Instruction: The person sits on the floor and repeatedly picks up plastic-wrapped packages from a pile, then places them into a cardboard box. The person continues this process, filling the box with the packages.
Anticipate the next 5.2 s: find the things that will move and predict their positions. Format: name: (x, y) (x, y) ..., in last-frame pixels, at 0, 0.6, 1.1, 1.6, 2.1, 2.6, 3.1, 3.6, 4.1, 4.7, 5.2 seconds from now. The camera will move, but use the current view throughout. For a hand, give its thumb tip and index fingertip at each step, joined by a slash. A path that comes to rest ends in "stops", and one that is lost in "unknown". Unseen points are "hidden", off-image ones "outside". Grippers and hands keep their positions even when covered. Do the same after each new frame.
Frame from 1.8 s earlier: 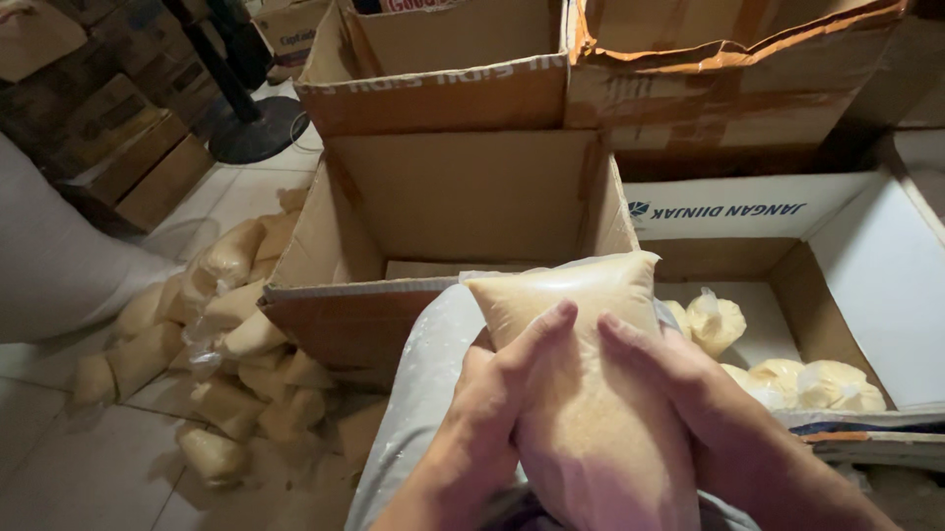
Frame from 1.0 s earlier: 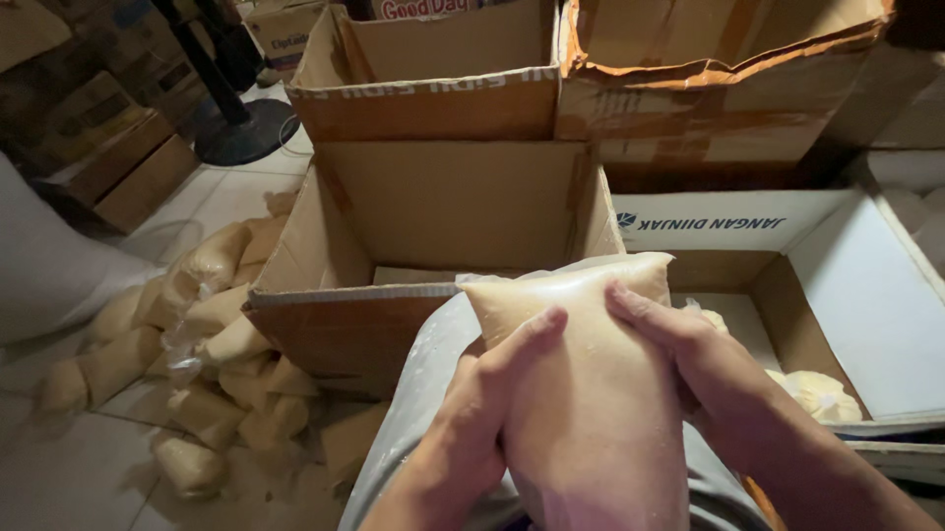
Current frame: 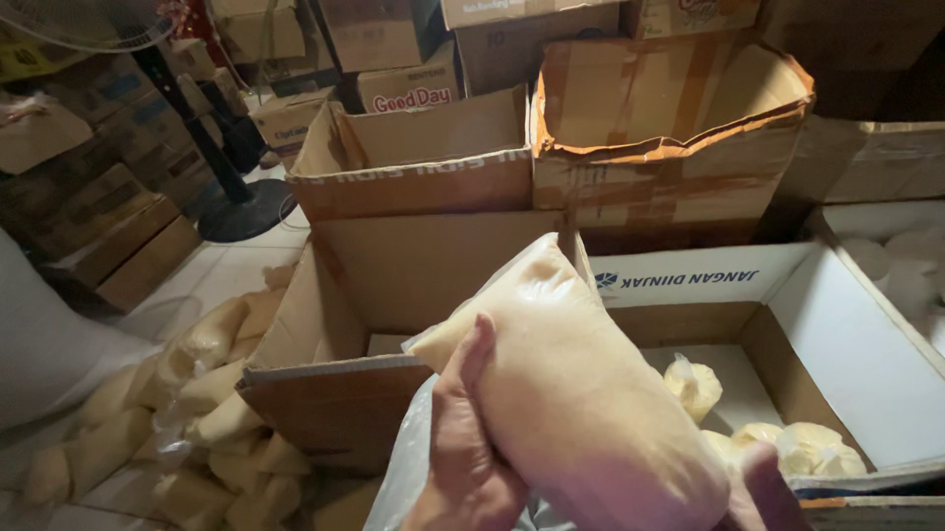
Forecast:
plastic bag of pale yellow granules: (579, 395) (653, 349) (774, 340) (901, 361) (897, 344) (794, 347) (749, 362) (724, 378) (717, 396) (720, 388) (720, 388)
left hand: (475, 314)/(527, 320) (515, 294)/(583, 291) (697, 285)/(676, 266) (806, 388)/(755, 362) (780, 452)/(746, 410) (746, 435)/(718, 413) (737, 411)/(719, 430) (735, 412)/(712, 437) (731, 413)/(710, 436) (735, 400)/(719, 418) (729, 399)/(723, 406)
right hand: (705, 411)/(643, 399) (804, 397)/(709, 348) (903, 418)/(792, 354) (853, 447)/(883, 405) (901, 403)/(903, 380) (822, 346)/(815, 354) (750, 358)/(744, 382) (721, 402)/(711, 390) (701, 408)/(729, 372) (743, 370)/(788, 363) (769, 308)/(815, 286)

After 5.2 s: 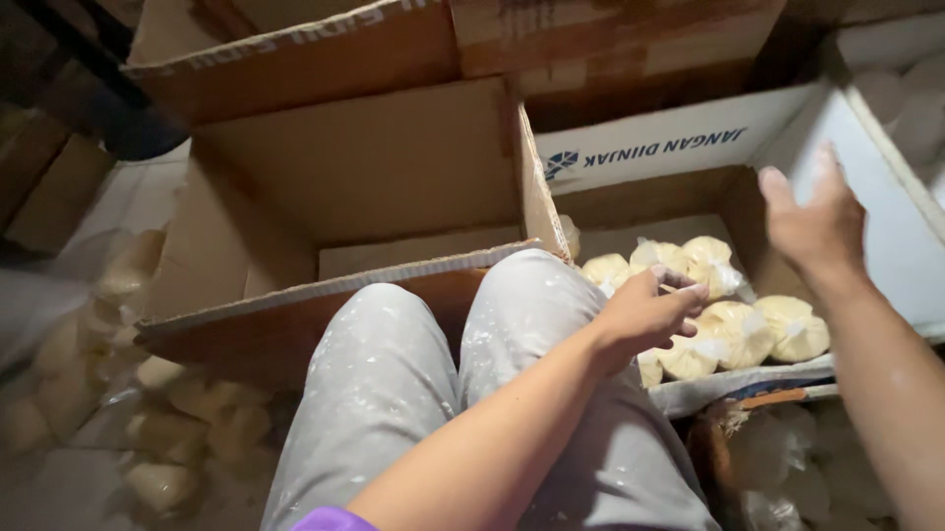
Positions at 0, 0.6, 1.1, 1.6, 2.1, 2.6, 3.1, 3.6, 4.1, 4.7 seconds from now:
left hand: (702, 289)/(695, 293) (556, 273)/(564, 259) (403, 300)/(415, 293) (325, 326)/(340, 317) (247, 363)/(269, 353) (196, 390)/(210, 378) (242, 414)/(254, 409) (315, 414)/(318, 412) (361, 413)/(363, 414) (392, 395)/(397, 396)
right hand: (759, 169)/(823, 132) (772, 310)/(811, 290) (650, 268)/(671, 233) (529, 264)/(540, 229) (450, 284)/(455, 248) (394, 303)/(399, 274) (273, 363)/(275, 339) (260, 392)/(255, 361) (270, 398)/(259, 364) (305, 388)/(292, 358)

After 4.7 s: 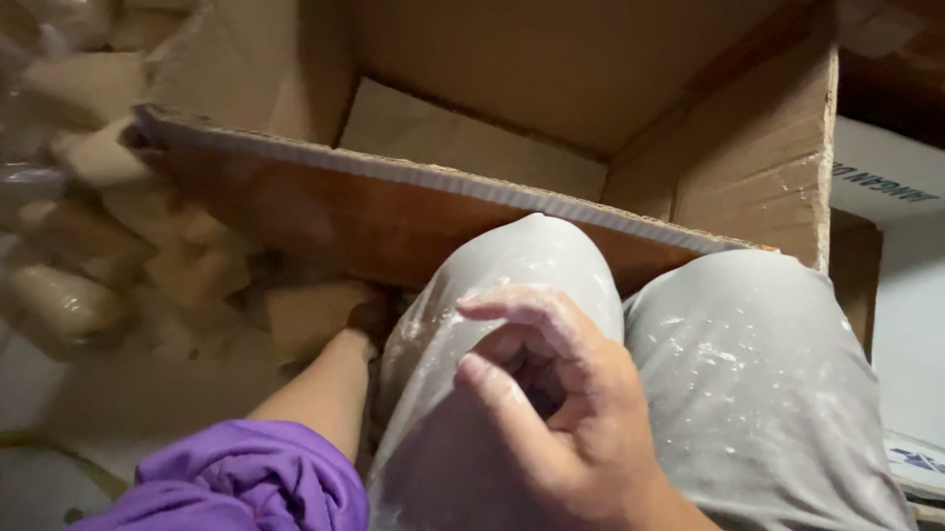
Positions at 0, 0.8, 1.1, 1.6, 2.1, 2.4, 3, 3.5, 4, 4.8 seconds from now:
plastic bag of pale yellow granules: (322, 317) (322, 317) (322, 317) (320, 327) (293, 343) (269, 350) outside hidden hidden hidden
left hand: (386, 305)/(387, 305) (396, 308)/(401, 308) (394, 313)/(402, 313) (379, 320)/(390, 318) (338, 332)/(344, 327) (280, 320)/(289, 320) (219, 356)/(258, 352) unknown
right hand: (472, 377)/(468, 315) (481, 403)/(482, 348) (484, 395)/(486, 341) (479, 376)/(473, 327) (452, 398)/(441, 373) (454, 393)/(443, 365) (429, 407)/(419, 374) (436, 419)/outside unknown

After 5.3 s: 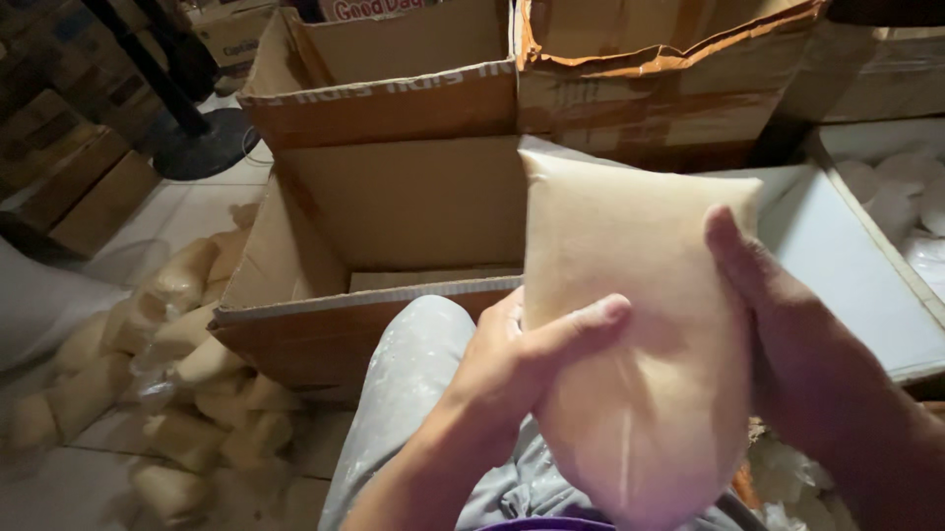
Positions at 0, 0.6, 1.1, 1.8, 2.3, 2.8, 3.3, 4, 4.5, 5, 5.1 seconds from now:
plastic bag of pale yellow granules: (638, 332) (682, 367) (669, 339) (801, 315) (786, 351) (789, 339) (813, 322) (753, 283) (744, 311) (737, 316) (735, 314)
left hand: (616, 307)/(618, 285) (649, 264)/(659, 293) (640, 253)/(665, 262) (726, 262)/(770, 296) (736, 304)/(757, 347) (753, 290)/(776, 328) (714, 304)/(715, 331) (712, 316)/(678, 343) (719, 322)/(691, 354) (713, 327)/(701, 350) (714, 328)/(707, 351)
right hand: (722, 217)/(642, 240) (740, 244)/(677, 263) (762, 330)/(690, 341) (845, 349)/(824, 333) (824, 347)/(804, 345) (779, 351)/(836, 342) (810, 330)/(866, 322) (751, 277)/(785, 259) (734, 306)/(749, 290) (720, 317)/(743, 298) (720, 315)/(744, 297)

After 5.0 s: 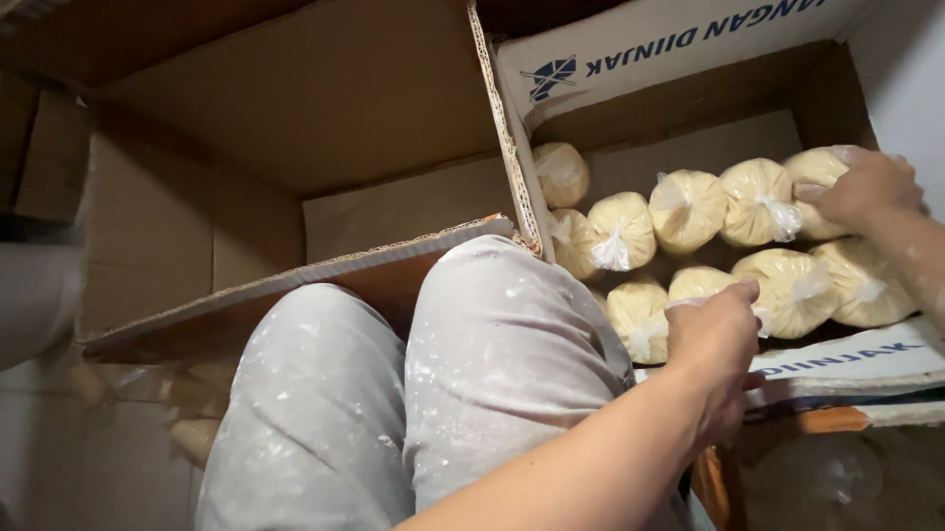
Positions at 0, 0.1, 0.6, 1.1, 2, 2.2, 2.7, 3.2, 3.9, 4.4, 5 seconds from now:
plastic bag of pale yellow granules: (824, 189) (821, 186) (827, 183) (822, 174) (843, 154) stops
left hand: (753, 282)/(736, 304) (756, 281)/(744, 306) (756, 278)/(733, 310) (754, 264)/(751, 283) (381, 248)/(375, 234) (363, 258)/(368, 254) (353, 245)/(362, 237) (361, 276)/(366, 259) (320, 278)/(338, 265) (298, 235)/(305, 237) (166, 230)/(188, 226)
right hand: (795, 195)/(839, 157) (794, 193)/(840, 156) (790, 205)/(830, 158) (817, 192)/(861, 157) (517, 184)/(534, 155) (517, 180)/(532, 150) (561, 181)/(581, 165) (548, 198)/(564, 184) (533, 230)/(557, 218) (496, 234)/(521, 208) (370, 271)/(428, 249)

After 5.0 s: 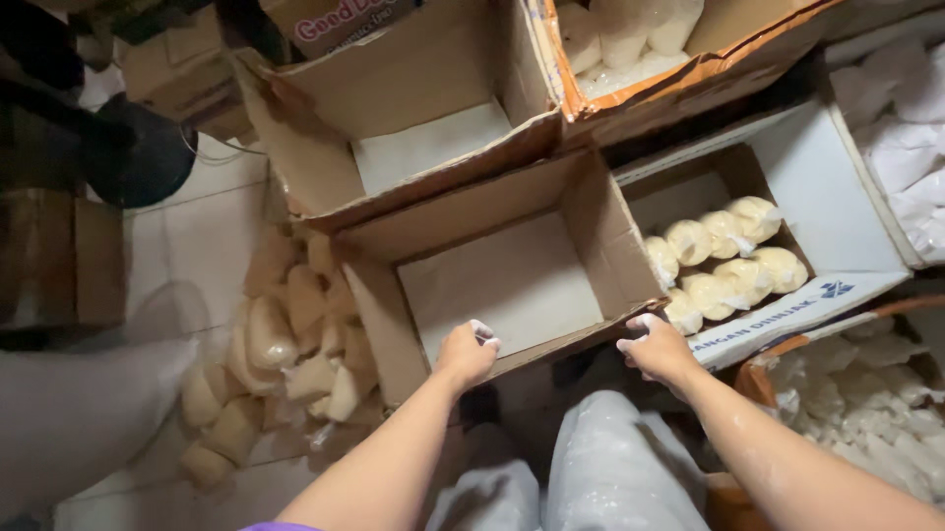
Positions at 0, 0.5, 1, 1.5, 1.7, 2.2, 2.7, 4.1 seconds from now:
left hand: (496, 343)/(488, 336) (426, 372)/(423, 368) (423, 366)/(422, 361) (427, 360)/(426, 357) (432, 354)/(433, 351) (393, 363)/(401, 362) (408, 410)/(415, 408) (529, 409)/(530, 404)
right hand: (619, 344)/(628, 326) (621, 345)/(637, 331) (655, 326)/(661, 319) (598, 323)/(598, 319) (542, 322)/(546, 315) (551, 323)/(552, 321) (632, 315)/(628, 308) (719, 443)/(717, 444)

